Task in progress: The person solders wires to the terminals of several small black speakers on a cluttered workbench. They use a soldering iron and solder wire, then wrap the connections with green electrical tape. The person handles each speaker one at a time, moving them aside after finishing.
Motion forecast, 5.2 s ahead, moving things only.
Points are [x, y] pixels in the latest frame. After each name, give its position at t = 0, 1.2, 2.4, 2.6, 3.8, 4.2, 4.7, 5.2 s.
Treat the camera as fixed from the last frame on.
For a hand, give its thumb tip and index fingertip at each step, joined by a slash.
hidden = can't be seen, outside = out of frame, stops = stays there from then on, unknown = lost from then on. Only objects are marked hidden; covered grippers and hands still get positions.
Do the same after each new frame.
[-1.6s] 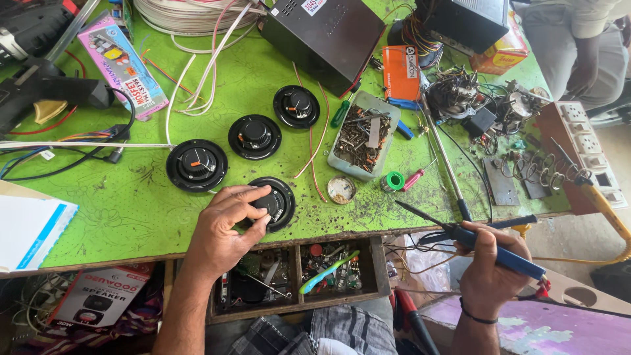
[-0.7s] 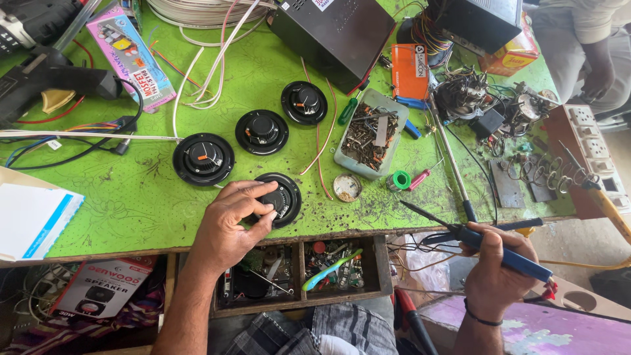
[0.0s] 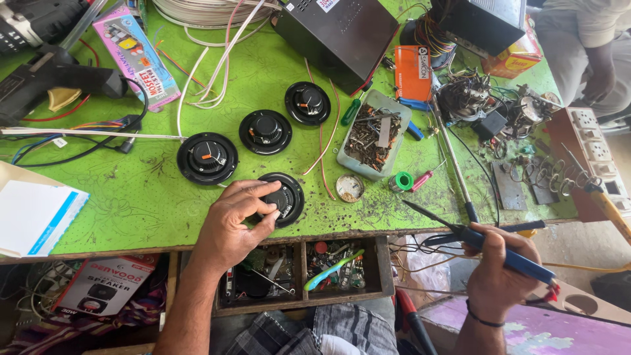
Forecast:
blue-handled soldering iron: [491, 247] [377, 269] [377, 267] [379, 268] [381, 259] [430, 250] [347, 183] [342, 185]
right hand: [498, 234]/[490, 237] [367, 273]/[376, 258] [370, 269]/[377, 255] [373, 269]/[380, 255] [380, 260]/[382, 246] [442, 268]/[440, 249] [300, 231]/[307, 211] [291, 229]/[299, 206]

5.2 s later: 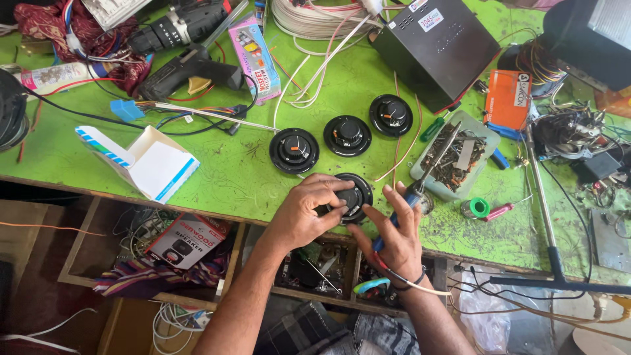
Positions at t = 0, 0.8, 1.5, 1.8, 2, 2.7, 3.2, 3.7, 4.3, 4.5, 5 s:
blue-handled soldering iron: [412, 197] [412, 198] [420, 201] [420, 198] [419, 200] [413, 199] [402, 197] [396, 196] [420, 200] [415, 200] [415, 197]
small round black speaker: [348, 198] [348, 198] [349, 201] [350, 201] [350, 203] [349, 205] [349, 204] [349, 203] [337, 206] [321, 206] [301, 206]
left hand: [345, 212]/[339, 208] [345, 211]/[344, 205] [354, 224]/[352, 187] [353, 221]/[354, 187] [352, 217]/[354, 193] [348, 213]/[351, 201] [348, 216]/[343, 210] [346, 218]/[336, 213] [335, 222]/[333, 187] [294, 212]/[299, 181] [315, 231]/[293, 173]
right hand: [353, 229]/[366, 209] [360, 227]/[371, 211] [369, 226]/[376, 214] [370, 226]/[377, 214] [373, 225]/[377, 213] [367, 227]/[371, 213] [353, 230]/[357, 209] [349, 232]/[351, 208] [369, 228]/[375, 213] [367, 227]/[371, 214] [365, 228]/[370, 214]

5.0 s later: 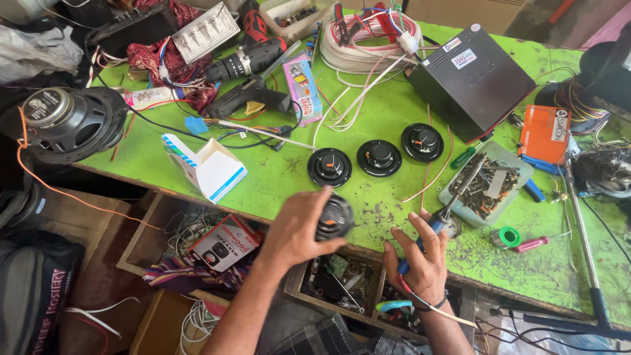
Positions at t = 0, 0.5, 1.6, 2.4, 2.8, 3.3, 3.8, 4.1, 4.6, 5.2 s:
blue-handled soldering iron: [440, 219] [473, 244] [415, 253] [345, 130] [370, 156] [464, 225] [439, 222] [430, 213] [431, 220] [429, 222]
small round black speaker: [330, 218] [285, 180] stops
small round black speaker: [329, 168] [329, 168] [329, 168] [329, 167] [358, 199] [387, 225] stops
green spool of solder wire: [507, 237] [507, 237] [357, 265] [320, 284] [307, 284] [334, 230] [348, 221] [350, 219] [352, 217] [356, 228]
left hand: [342, 242]/[326, 187] [303, 200]/[270, 162] [335, 270]/[359, 258] [313, 277]/[321, 279] [314, 283]/[314, 285] [353, 234]/[351, 229] [373, 220]/[367, 221] [371, 215]/[367, 217] [368, 213]/[366, 214] [377, 242]/[368, 238]
right hand: [390, 244]/[395, 231] [431, 252]/[438, 242] [362, 294]/[370, 268] [317, 195]/[322, 143] [334, 223]/[353, 186] [389, 257]/[414, 226] [388, 255]/[401, 228] [386, 252]/[393, 225] [391, 250]/[392, 224] [386, 251]/[391, 223]

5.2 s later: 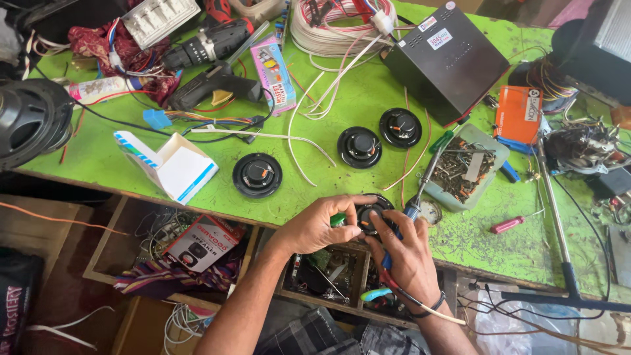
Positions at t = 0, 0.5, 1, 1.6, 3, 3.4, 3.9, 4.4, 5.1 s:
blue-handled soldering iron: [411, 210] [480, 285] [484, 219] [461, 218] [475, 313] [461, 304] [458, 299] [458, 300] [455, 291]
small round flux tin: [430, 212] [430, 212] [430, 212] [392, 230] [434, 231] stops
right hand: [369, 242]/[373, 213] [458, 306]/[455, 283] [408, 229]/[439, 206] [376, 247]/[413, 227] [490, 326]/[492, 309] [463, 313]/[463, 300] [464, 310]/[462, 295] [467, 311]/[462, 294] [476, 301]/[463, 287]

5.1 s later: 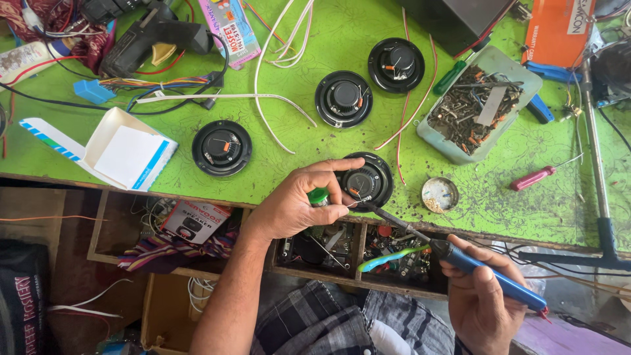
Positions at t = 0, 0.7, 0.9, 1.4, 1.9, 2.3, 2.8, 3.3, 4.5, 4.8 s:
blue-handled soldering iron: [463, 260] [465, 259] [465, 259] [465, 260] [466, 263] [464, 262] [465, 261] [465, 262] [433, 189] [422, 148]
small round black speaker: [364, 181] [365, 182] [365, 182] [364, 181] [363, 182] [363, 182] [362, 181] [363, 181] [360, 181] [359, 158]
green spool of solder wire: [318, 196] [319, 197] [320, 197] [320, 197] [320, 197] [320, 196] [320, 196] [320, 197] [313, 189] [284, 181]
left hand: [346, 212]/[335, 207] [347, 213]/[338, 208] [347, 213]/[337, 209] [349, 215]/[341, 210] [347, 216]/[342, 210] [349, 215]/[341, 209] [349, 215]/[343, 210] [349, 215]/[344, 209] [341, 205]/[336, 200] [308, 168]/[308, 169]
right hand: [488, 272]/[474, 255] [489, 272]/[474, 254] [488, 271]/[474, 254] [488, 271]/[474, 252] [490, 275]/[478, 256] [486, 275]/[476, 256] [487, 273]/[475, 254] [489, 275]/[479, 257] [371, 224]/[387, 193] [354, 191]/[377, 162]

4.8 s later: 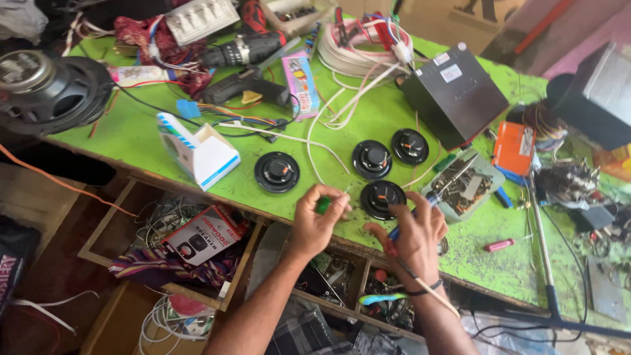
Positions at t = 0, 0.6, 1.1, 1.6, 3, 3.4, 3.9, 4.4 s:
blue-handled soldering iron: [429, 200] [393, 118] [505, 180] [439, 217] [436, 215] [442, 217] [442, 218] [439, 230]
small round black speaker: [383, 199] [382, 186] stops
small round black speaker: [372, 160] [368, 157] [436, 202] [386, 226] [393, 225] [395, 226] [395, 226] [392, 223]
green spool of solder wire: [322, 205] [320, 208] [354, 217] [327, 211] [363, 220] [367, 221] hidden hidden
left hand: [344, 198]/[342, 200] [340, 200]/[337, 203] [374, 218]/[367, 220] [349, 204]/[347, 205] [385, 217]/[376, 215] [387, 218]/[378, 213] [395, 237]/[393, 226] [389, 237]/[381, 231]
right hand: [372, 225]/[394, 205] [366, 174]/[371, 146] [418, 217]/[451, 196] [372, 242]/[406, 220] [397, 235]/[398, 225] [408, 236]/[405, 226] [413, 239]/[409, 223] [394, 247]/[404, 234]

